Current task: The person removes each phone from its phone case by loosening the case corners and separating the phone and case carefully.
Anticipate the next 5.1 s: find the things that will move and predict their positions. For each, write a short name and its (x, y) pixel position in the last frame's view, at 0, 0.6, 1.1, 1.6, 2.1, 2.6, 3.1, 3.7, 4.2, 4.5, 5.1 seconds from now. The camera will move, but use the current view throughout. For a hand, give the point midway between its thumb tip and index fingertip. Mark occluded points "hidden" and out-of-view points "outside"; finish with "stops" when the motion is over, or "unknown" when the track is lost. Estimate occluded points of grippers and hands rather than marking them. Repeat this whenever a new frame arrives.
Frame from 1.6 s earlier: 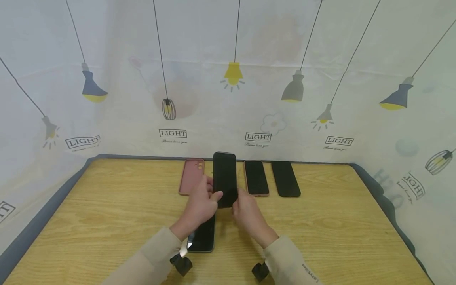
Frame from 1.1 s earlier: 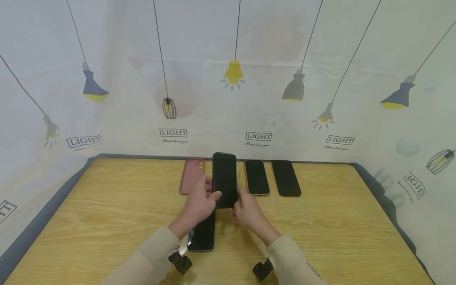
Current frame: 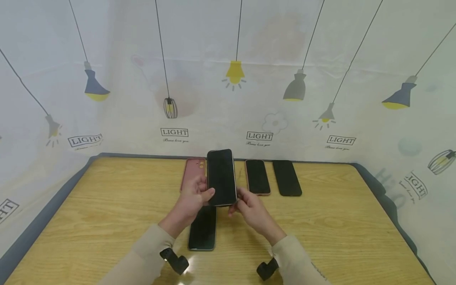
smartphone with light-colored frame: (222, 177) (222, 179) (222, 182) (223, 182) (224, 182) (227, 182) (233, 180) (239, 185) (245, 195) (244, 202) (242, 213)
black phone case: (221, 177) (221, 179) (222, 182) (222, 182) (223, 182) (222, 183) (216, 180) (215, 175) (214, 169) (214, 167) (216, 166)
left hand: (215, 185) (214, 186) (216, 187) (217, 187) (217, 188) (216, 187) (213, 185) (208, 178) (208, 173) stops
right hand: (232, 192) (236, 196) (237, 198) (233, 197) (234, 196) (238, 193) (242, 192) (248, 198) (252, 207) (252, 213) (250, 223)

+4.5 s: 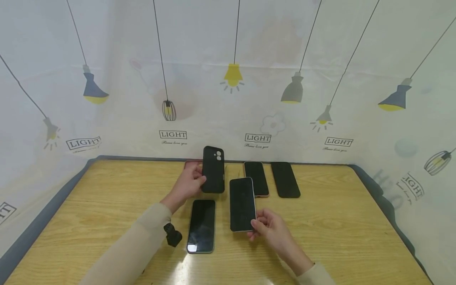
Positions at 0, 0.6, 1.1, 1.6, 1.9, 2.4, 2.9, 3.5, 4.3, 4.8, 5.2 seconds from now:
smartphone with light-colored frame: (243, 204) (241, 215) (241, 223) (241, 226) stops
black phone case: (213, 169) (214, 168) (215, 167) (215, 168) (215, 169) (216, 168) (219, 169) (219, 172) (222, 177) stops
left hand: (207, 173) (208, 173) (209, 173) (209, 172) (209, 172) (210, 170) (212, 170) (212, 172) (215, 178) stops
right hand: (251, 215) (249, 225) (249, 234) (250, 237) (250, 239) (252, 239) (253, 227) (255, 208) (256, 204) (258, 205) (261, 201)

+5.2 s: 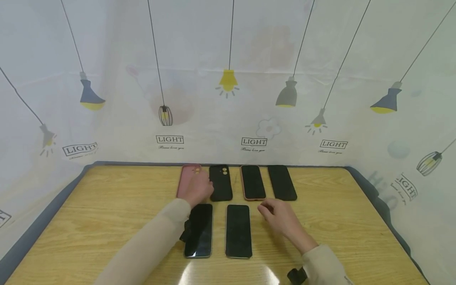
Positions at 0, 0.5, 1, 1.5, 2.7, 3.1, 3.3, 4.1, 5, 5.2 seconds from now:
dark smartphone: (253, 182) (253, 182) (253, 182) (253, 182) (252, 182) (253, 181) (252, 181) (250, 184) (242, 186) (240, 187)
pink phone case: (253, 183) (253, 183) (253, 183) (253, 183) (252, 182) (253, 182) (252, 182) (250, 184) (242, 187) (240, 188)
left hand: (211, 180) (219, 176) (226, 179) (231, 183) (231, 186) (227, 186) (226, 185) (227, 184) (234, 180) (234, 181)
right hand: (258, 205) (263, 197) (264, 192) (261, 190) (254, 194) (257, 192) (259, 192) (262, 191) (254, 198) (251, 200)

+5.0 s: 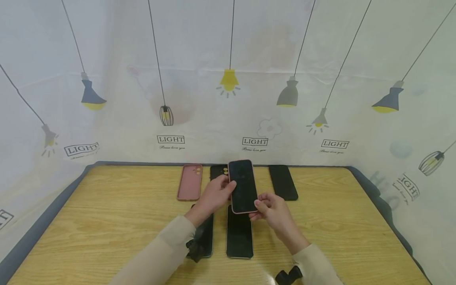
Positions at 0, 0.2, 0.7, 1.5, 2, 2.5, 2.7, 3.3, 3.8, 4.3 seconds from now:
dark smartphone: (243, 186) (241, 187) (240, 191) (244, 203) (245, 206) stops
pink phone case: (243, 187) (241, 188) (240, 192) (244, 203) (245, 206) stops
left hand: (235, 180) (235, 181) (233, 185) (237, 195) (239, 198) stops
right hand: (255, 198) (252, 200) (250, 205) (258, 181) stops

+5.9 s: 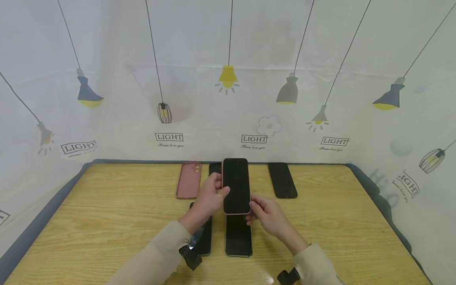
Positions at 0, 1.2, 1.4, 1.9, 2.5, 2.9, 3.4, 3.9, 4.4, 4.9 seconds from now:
dark smartphone: (237, 186) (240, 188) (240, 188) (239, 185) (235, 184) (236, 185) (238, 187) (241, 190) (244, 189) (249, 189)
left hand: (229, 181) (234, 184) (233, 184) (231, 181) (228, 181) (229, 182) (231, 184) (234, 187) stops
right hand: (247, 198) (250, 201) (250, 200) (248, 197) (250, 194) (254, 199) (251, 202) (253, 207) (252, 206) (257, 203)

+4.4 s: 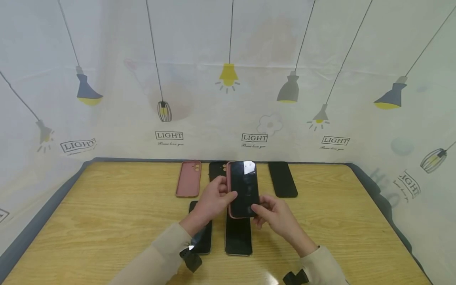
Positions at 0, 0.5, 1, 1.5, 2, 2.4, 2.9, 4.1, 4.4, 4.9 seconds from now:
dark smartphone: (244, 188) (249, 188) (255, 189) (266, 192) (273, 197) (275, 201) (276, 211) (276, 226) stops
pink phone case: (241, 189) (235, 189) (237, 187) (238, 183) (238, 177) (238, 173) (240, 169) (244, 163) stops
left hand: (235, 185) (236, 186) (236, 186) (232, 183) (231, 177) (231, 174) (233, 171) (238, 165) stops
right hand: (252, 205) (257, 202) (265, 204) (272, 205) (278, 210) (281, 214) (283, 224) (283, 237) (282, 238) (287, 241)

